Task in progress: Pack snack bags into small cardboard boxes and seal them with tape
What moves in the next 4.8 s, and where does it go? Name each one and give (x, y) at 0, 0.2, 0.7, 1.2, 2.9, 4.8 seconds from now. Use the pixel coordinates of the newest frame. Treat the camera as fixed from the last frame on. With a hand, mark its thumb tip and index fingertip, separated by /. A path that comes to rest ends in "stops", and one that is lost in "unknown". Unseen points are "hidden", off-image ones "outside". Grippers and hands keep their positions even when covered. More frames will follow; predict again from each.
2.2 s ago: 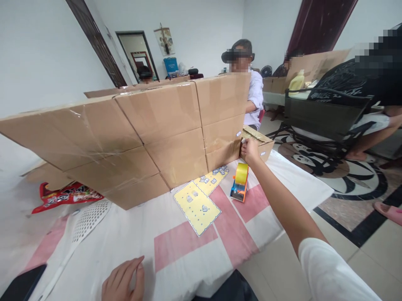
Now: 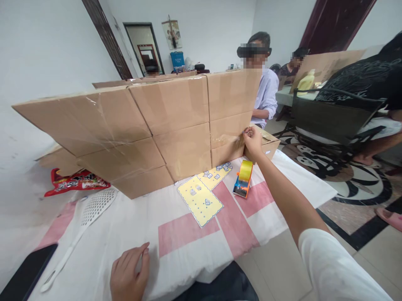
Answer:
small cardboard box: (60, 159) (60, 159) (60, 159) (60, 159) hidden (123, 237)
red snack bag: (75, 181) (75, 181) (75, 181) (75, 181) (75, 181) outside
left hand: (146, 252)/(148, 247) (145, 251)/(149, 246) (143, 254)/(147, 248) (138, 258)/(142, 252) unknown
right hand: (245, 134)/(246, 133) (237, 143)/(237, 143) (217, 171)/(214, 169) (217, 174)/(215, 169) (179, 271)/(187, 280) (159, 251)/(161, 218)

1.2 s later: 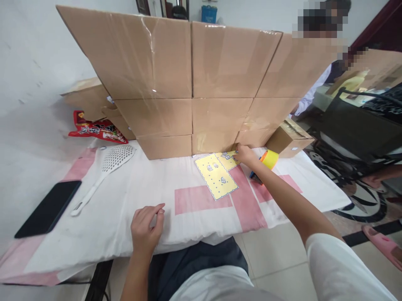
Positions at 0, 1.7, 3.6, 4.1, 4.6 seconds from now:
small cardboard box: (90, 100) hidden (154, 189) (154, 197) (148, 197)
red snack bag: (96, 130) (96, 130) outside (162, 197) (157, 190)
right hand: (235, 158)/(235, 152) (194, 230)/(201, 238) (179, 210)/(183, 183) (177, 217)/(188, 175) (182, 213)/(187, 182)

